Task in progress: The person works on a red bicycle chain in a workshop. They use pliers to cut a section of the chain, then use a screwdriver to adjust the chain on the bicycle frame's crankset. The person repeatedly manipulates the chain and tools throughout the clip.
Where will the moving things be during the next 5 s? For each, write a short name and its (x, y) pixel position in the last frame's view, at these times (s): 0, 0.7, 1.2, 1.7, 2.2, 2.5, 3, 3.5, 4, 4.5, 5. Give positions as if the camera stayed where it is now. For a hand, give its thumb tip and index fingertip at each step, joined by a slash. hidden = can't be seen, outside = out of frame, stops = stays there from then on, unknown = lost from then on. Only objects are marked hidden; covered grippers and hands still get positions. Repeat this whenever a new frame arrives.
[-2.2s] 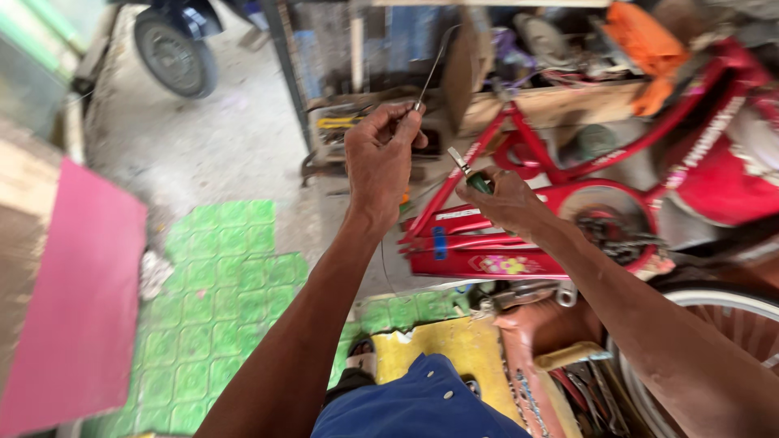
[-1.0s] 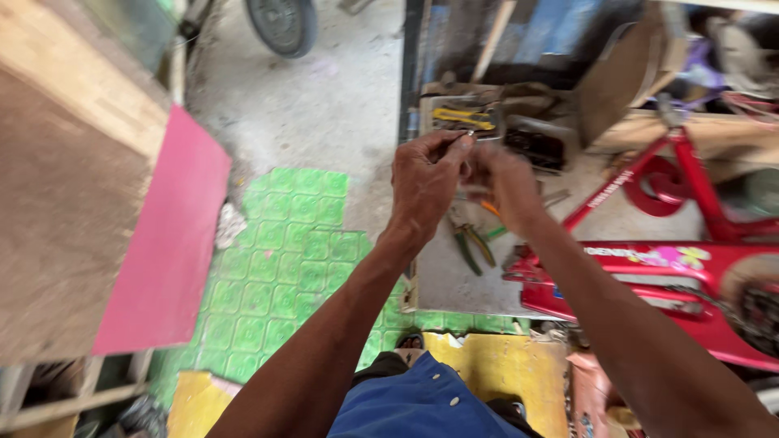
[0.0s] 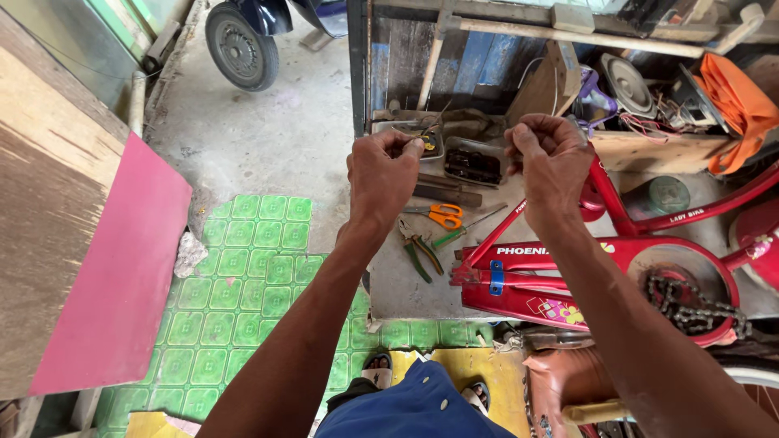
thin metal wire: (456, 134) (376, 117) (559, 171) (717, 247) (695, 270) (699, 265) (723, 254) (725, 249) (673, 261) (730, 250) (691, 254)
bicycle chain: (690, 307) (690, 307) (690, 307) (690, 307) (646, 303) (650, 303) (660, 304) (661, 301) (653, 303) (647, 305) (642, 303)
left hand: (419, 142)/(415, 144) (371, 120)/(378, 126) (559, 146)/(557, 147) (581, 253)/(578, 252) (548, 276)/(548, 268) (584, 266)/(579, 259) (624, 268)/(625, 262) (629, 266)/(628, 259) (633, 268)/(632, 258) (609, 246)/(605, 242) (622, 256)/(620, 250)
right hand: (520, 130)/(523, 126) (404, 82)/(400, 59) (556, 189)/(561, 170) (706, 241)/(694, 238) (690, 273)/(685, 269) (695, 267)/(687, 264) (715, 255)/(704, 253) (716, 253)/(706, 253) (666, 261)/(660, 261) (745, 256)/(739, 252) (685, 260)/(680, 255)

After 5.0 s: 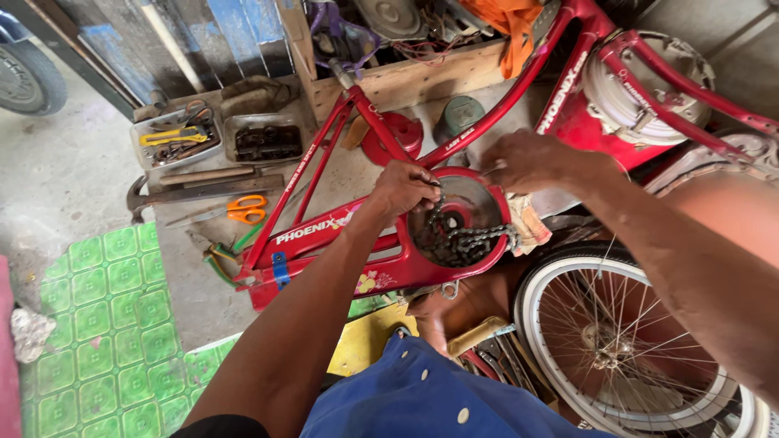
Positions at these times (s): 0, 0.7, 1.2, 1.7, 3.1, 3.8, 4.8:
thin metal wire: (489, 173) (487, 185) (536, 177) (540, 171) (509, 189) (510, 187) (505, 181)
bicycle chain: (458, 236) (473, 241) (465, 239) stops
left hand: (437, 192)/(436, 187) (465, 208)/(471, 189) (444, 202)/(451, 191) (445, 200)/(448, 192) (440, 208)/(444, 203) (442, 207)/(445, 205) (431, 205)/(440, 184)
right hand: (483, 181)/(484, 175) (494, 185)/(493, 191) (469, 188)/(463, 187) (545, 174)/(542, 173) (525, 190)/(524, 188) (518, 187)/(516, 186) (486, 186)/(484, 187)

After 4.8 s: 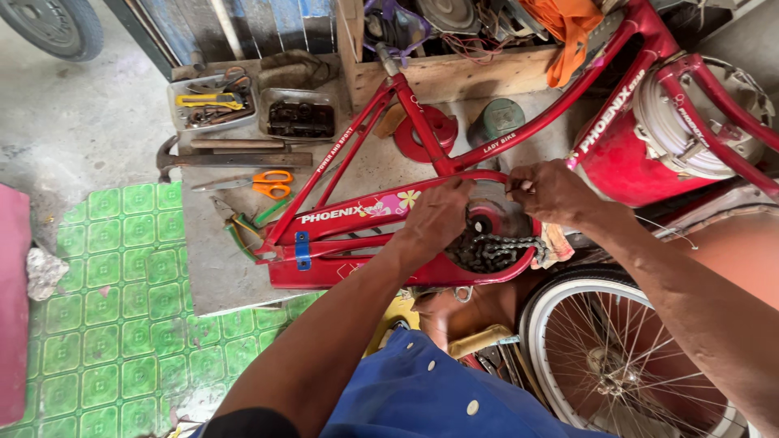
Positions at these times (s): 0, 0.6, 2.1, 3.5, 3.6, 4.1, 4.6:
thin metal wire: (536, 192) (288, 243) (225, 245) (186, 244) (189, 241) (241, 238) (237, 237)
bicycle chain: (489, 249) (488, 243) (479, 240) (499, 237) stops
left hand: (457, 206)/(469, 186) (264, 218)/(262, 216) (212, 246)/(209, 257) (149, 251)/(142, 260) (152, 247)/(145, 257) (239, 234)/(232, 238) (237, 235)/(229, 237)
right hand: (516, 195)/(513, 195) (480, 197)/(476, 189) (466, 246)/(472, 241) (516, 204)/(519, 196) (518, 204)/(517, 196) (512, 200)/(518, 198) (510, 207)/(518, 193)

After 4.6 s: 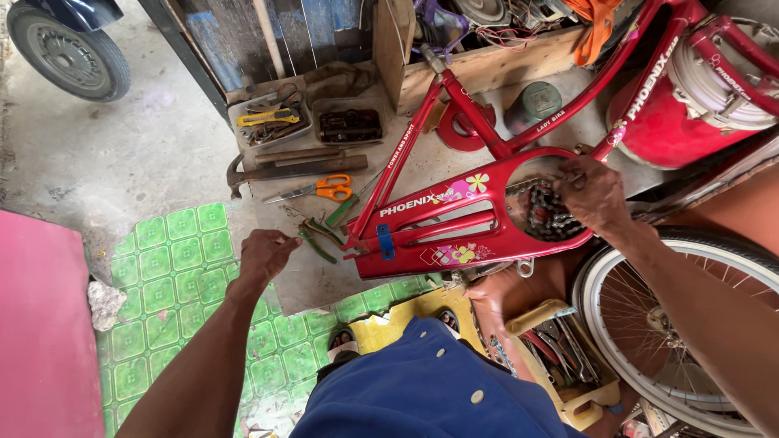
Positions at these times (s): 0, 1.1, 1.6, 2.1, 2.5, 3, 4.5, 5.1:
thin metal wire: (299, 242) (270, 243) (235, 261) (223, 273) (216, 271) hidden hidden (330, 225)
left hand: (300, 241)/(291, 244) (269, 244)/(261, 252) (229, 258)/(222, 271) (219, 270)/(211, 280) (211, 266)/(206, 276) (307, 213)/(291, 191) (349, 209)/(337, 217) (330, 225)/(329, 224)
right hand: (559, 182)/(563, 168) (590, 174)/(582, 171) (545, 169)/(542, 164) (552, 202)/(556, 193) (548, 196)/(554, 192) (541, 172)/(544, 165) (524, 175)/(530, 173) (518, 182)/(527, 169)

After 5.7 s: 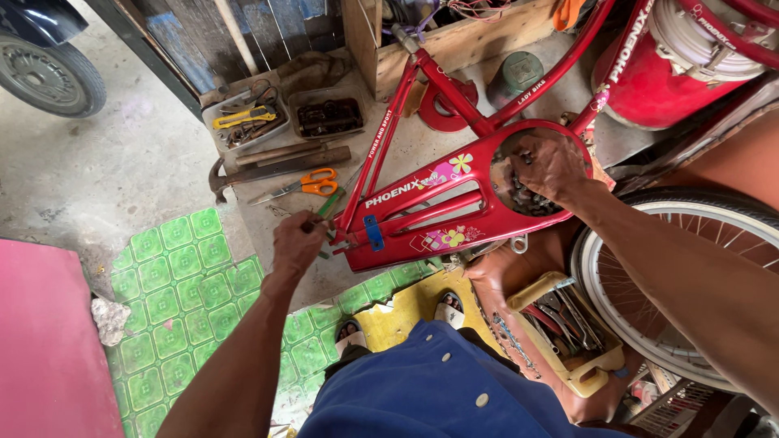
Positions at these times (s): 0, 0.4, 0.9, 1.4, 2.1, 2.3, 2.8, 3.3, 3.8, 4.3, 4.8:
right hand: (511, 160)/(513, 151) (530, 152)/(531, 146) (540, 148)/(532, 146) (526, 181)/(521, 168) (518, 191)/(520, 177) (520, 188)/(517, 172) (525, 181)/(518, 177) (540, 163)/(532, 158) (549, 169)/(556, 166) (542, 172)/(532, 167) (528, 195)/(512, 179)

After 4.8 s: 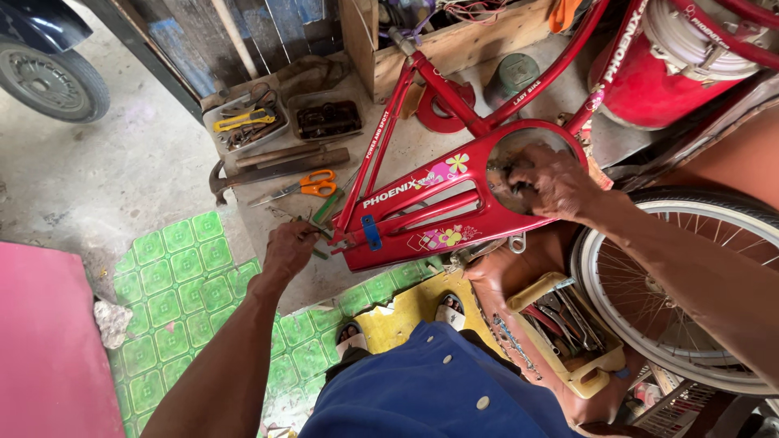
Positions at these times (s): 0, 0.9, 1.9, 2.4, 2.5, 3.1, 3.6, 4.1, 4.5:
thin metal wire: (304, 227) (306, 229) (296, 242) (290, 250) stops
left hand: (317, 235)/(316, 229) (327, 234)/(325, 223) (402, 189)/(389, 176) (523, 217)/(524, 190) (520, 225)/(521, 187) (525, 218)/(522, 201) (526, 209)/(513, 205) (513, 198)/(495, 179) (514, 200)/(517, 181)
right hand: (526, 194)/(509, 179) (533, 190)/(534, 181) (536, 198)/(554, 193) (550, 198)/(557, 185) (552, 195)/(553, 183) (547, 172)/(546, 160) (560, 161)/(553, 142) (544, 182)/(538, 165) (544, 194)/(521, 173)

